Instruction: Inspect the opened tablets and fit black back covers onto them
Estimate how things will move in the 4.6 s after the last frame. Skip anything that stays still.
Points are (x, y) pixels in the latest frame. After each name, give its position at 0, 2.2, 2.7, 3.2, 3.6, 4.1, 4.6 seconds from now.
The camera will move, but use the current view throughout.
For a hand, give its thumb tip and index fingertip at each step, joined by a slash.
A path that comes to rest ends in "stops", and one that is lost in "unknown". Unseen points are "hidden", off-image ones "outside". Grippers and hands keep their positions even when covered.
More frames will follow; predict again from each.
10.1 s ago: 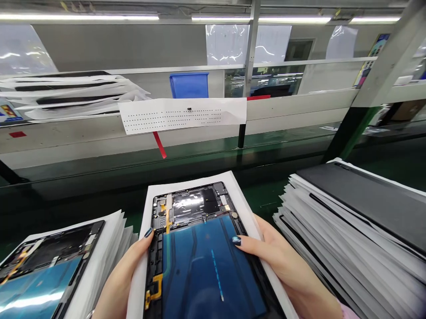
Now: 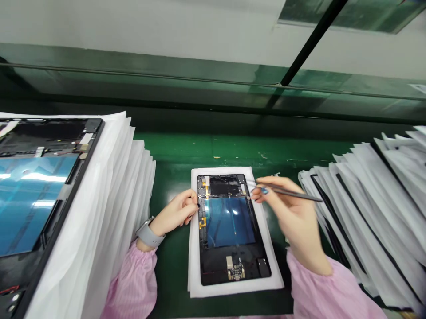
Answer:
black tablet back housing on a white foam sheet: hidden hidden hidden (222, 143) (235, 167) (237, 168) (231, 151)

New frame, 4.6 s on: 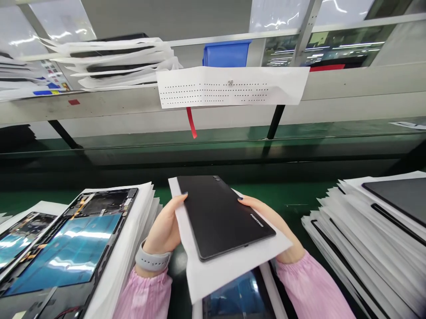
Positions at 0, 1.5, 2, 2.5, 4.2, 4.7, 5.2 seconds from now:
black tablet back housing on a white foam sheet: (218, 213) (225, 201) (222, 215) (221, 222) (226, 245) (235, 251) (229, 248)
left hand: (189, 199)/(202, 195) (191, 204)/(190, 184) (215, 217)/(218, 196) (217, 227)/(222, 201) (195, 224)/(198, 204) unknown
right hand: (239, 202)/(236, 200) (250, 193)/(239, 189) (227, 212)/(227, 209) (229, 216)/(225, 208) (300, 220)/(276, 189) (317, 252)/(289, 234) (295, 224)/(276, 211)

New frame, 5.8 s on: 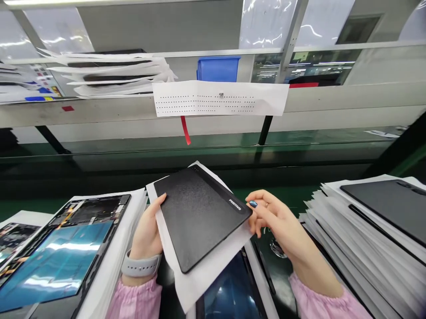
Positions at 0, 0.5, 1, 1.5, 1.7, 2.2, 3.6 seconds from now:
black tablet back housing on a white foam sheet: (200, 213) (201, 201) (193, 208) (189, 209) (188, 210) (188, 211) (208, 226)
left hand: (168, 199)/(177, 191) (165, 195)/(178, 187) (163, 192)/(181, 184) (161, 204)/(167, 200) (159, 205)/(163, 200) (159, 205)/(166, 201) (171, 211)/(180, 202)
right hand: (248, 201)/(245, 204) (232, 206)/(226, 192) (226, 230)/(202, 227) (228, 245)/(215, 250) (227, 246)/(212, 251) (225, 247)/(209, 255) (242, 206)/(233, 199)

